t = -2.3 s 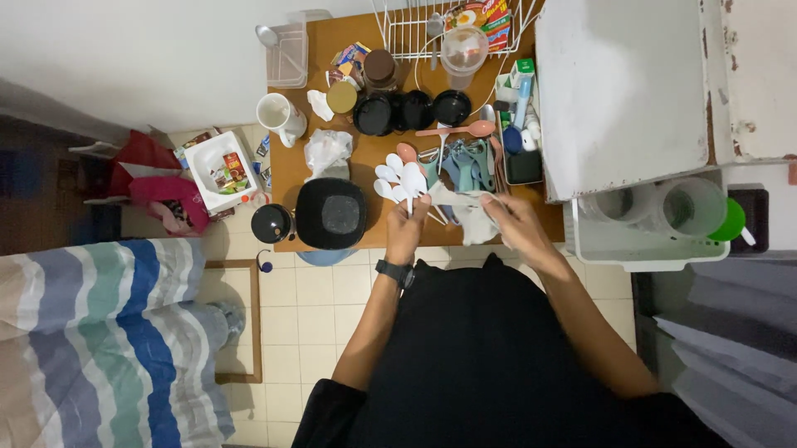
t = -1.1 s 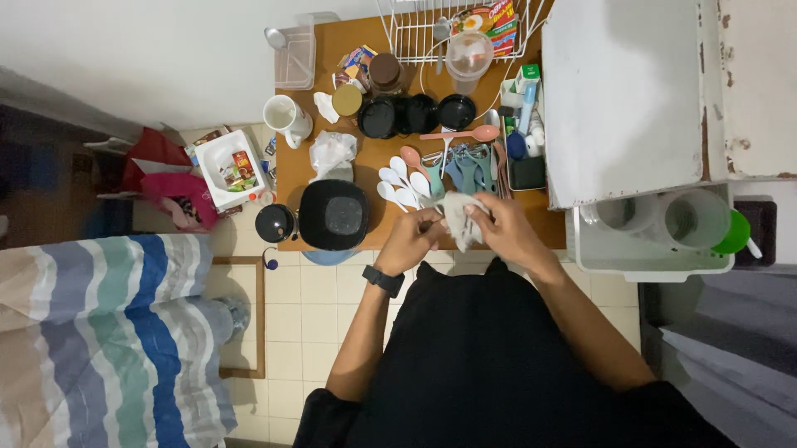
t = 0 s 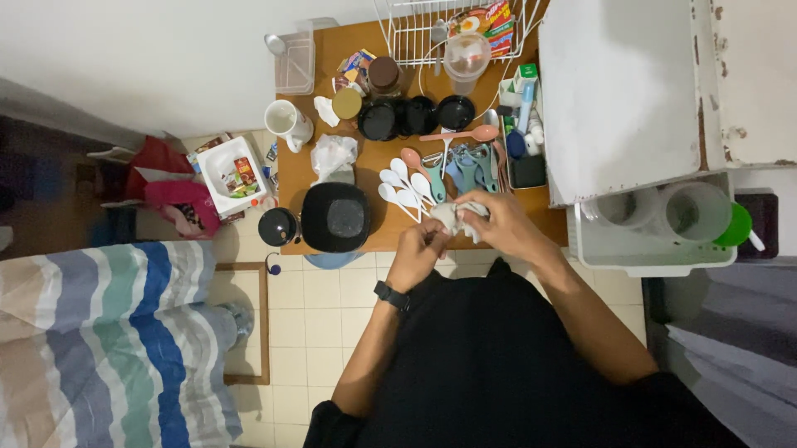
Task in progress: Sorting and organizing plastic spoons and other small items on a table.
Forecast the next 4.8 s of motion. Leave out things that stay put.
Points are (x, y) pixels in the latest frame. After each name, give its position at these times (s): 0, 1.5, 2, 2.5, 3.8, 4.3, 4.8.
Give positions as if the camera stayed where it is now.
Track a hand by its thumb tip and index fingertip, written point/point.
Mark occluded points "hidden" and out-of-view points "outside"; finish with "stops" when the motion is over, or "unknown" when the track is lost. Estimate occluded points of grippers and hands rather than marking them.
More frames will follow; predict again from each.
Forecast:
white wiping cloth: (456, 218) (451, 226) (483, 174) (456, 215) (450, 198) (446, 249) (454, 217)
white plastic spoon: hidden (425, 198) (420, 192) hidden (463, 203) (422, 209) (371, 196)
left hand: (447, 231)/(452, 238) (424, 201)/(429, 213) (417, 202)/(424, 214) (442, 228)/(446, 226) (455, 218)/(455, 218) (416, 206)/(422, 216) (359, 190)/(364, 192)
right hand: (459, 219)/(453, 206) (444, 228)/(453, 236) (471, 207)/(466, 207) (455, 214)/(463, 218) (459, 190)/(453, 206) (435, 227)/(440, 232) (450, 228)/(451, 220)

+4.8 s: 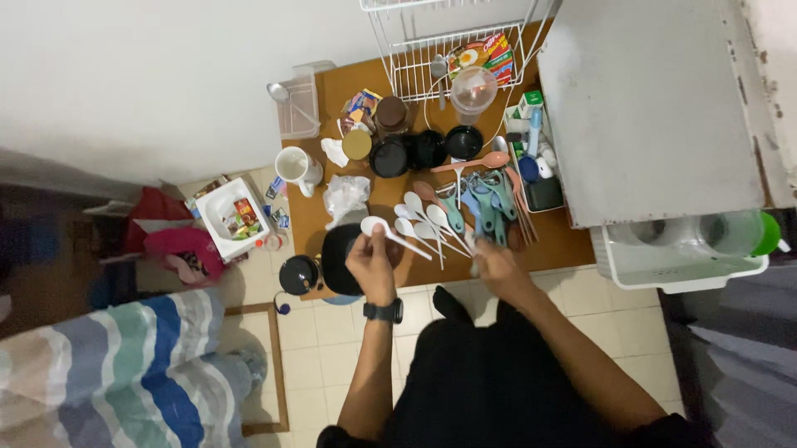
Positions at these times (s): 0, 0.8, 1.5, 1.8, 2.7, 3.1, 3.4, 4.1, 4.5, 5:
white wiping cloth: (474, 246) (469, 199) stops
white plastic spoon: (391, 235) (587, 312) outside outside outside outside (785, 177) (786, 176) outside outside
left hand: (379, 231)/(383, 232) (571, 303)/(567, 301) (789, 324)/(776, 313) (749, 281)/(724, 277) (779, 278)/(754, 265) (774, 310)/(757, 300) (775, 320)/(755, 310) (780, 321)/(758, 310) (779, 310)/(759, 301) (757, 256)/(748, 255)
right hand: (473, 258)/(472, 250) (604, 344)/(605, 332) outside outside outside outside/(796, 199) (781, 200)/(781, 206) (784, 200)/(785, 207) outside outside

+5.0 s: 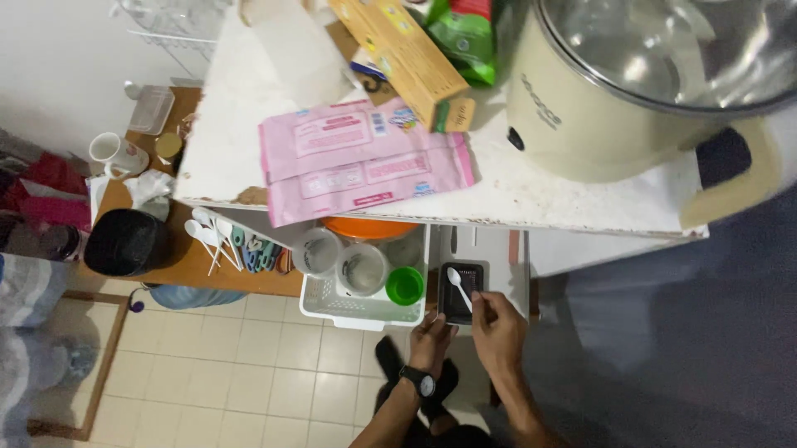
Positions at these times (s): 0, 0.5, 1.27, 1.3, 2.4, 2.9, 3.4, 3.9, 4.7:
white wiping cloth: (256, 218) (256, 218) (256, 218) (256, 218) (256, 218) (256, 218) (248, 226) (203, 210) (194, 234)
white plastic spoon: hidden hidden (220, 234) (220, 234) (220, 234) (209, 235) (209, 245) (195, 227) hidden
gray cutlery tray: (486, 259) (414, 276) hidden hidden hidden hidden hidden hidden hidden
left hand: (445, 318)/(440, 316) (363, 376)/(368, 371) (188, 332)/(197, 326) (185, 331)/(195, 325) (181, 268)/(189, 267) (197, 232)/(197, 239) (191, 247)/(197, 250) (181, 231)/(191, 234) (166, 233)/(175, 239)
right hand: (475, 298)/(476, 301) (306, 351)/(306, 352) (195, 255)/(212, 257) (205, 256)/(217, 256) (221, 244)/(230, 247) (194, 231)/(197, 229) (231, 198)/(232, 200) (162, 217)/(160, 210) (134, 216)/(150, 224)

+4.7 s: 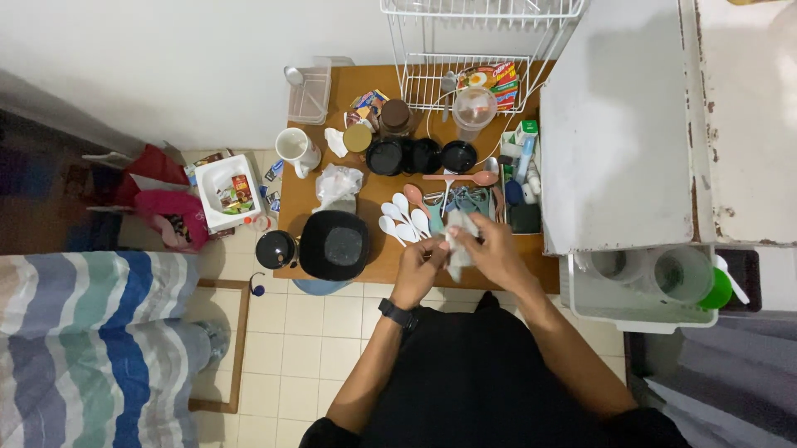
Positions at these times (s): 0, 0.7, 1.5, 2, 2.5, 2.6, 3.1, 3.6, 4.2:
white wiping cloth: (458, 240) (462, 227) (456, 217) (469, 211) (458, 250) (453, 257) (446, 277) (456, 290) (467, 244)
white plastic spoon: hidden hidden (463, 213) (464, 212) (428, 226) (427, 226) (433, 230) (423, 214) hidden
left hand: (447, 244)/(454, 249) (450, 242)/(458, 246) (446, 238)/(457, 245) (449, 238)/(452, 241) (420, 223)/(427, 230) (422, 224)/(426, 234) (433, 228)/(434, 223) (436, 222)/(446, 229) (449, 254)/(454, 267)
right hand: (448, 234)/(466, 241) (455, 217)/(460, 215) (453, 207)/(454, 216) (465, 208)/(466, 227) (457, 254)/(449, 250) (455, 263)/(449, 260) (441, 249)/(439, 239) (447, 273)/(445, 269) (466, 241)/(464, 228)

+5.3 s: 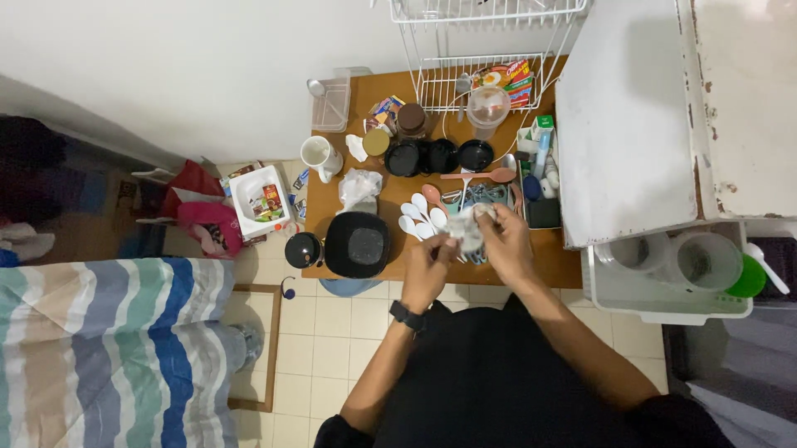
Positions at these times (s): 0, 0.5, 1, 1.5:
white wiping cloth: (464, 229) (454, 235) (445, 267) (471, 214)
white plastic spoon: hidden (463, 206) (406, 220) (425, 247)
left hand: (451, 240)/(458, 246) (451, 248)/(452, 254) (402, 214)/(406, 224) (420, 241)/(419, 256)
right hand: (475, 219)/(467, 217) (461, 229)/(457, 222) (448, 262)/(446, 256) (470, 248)/(465, 235)

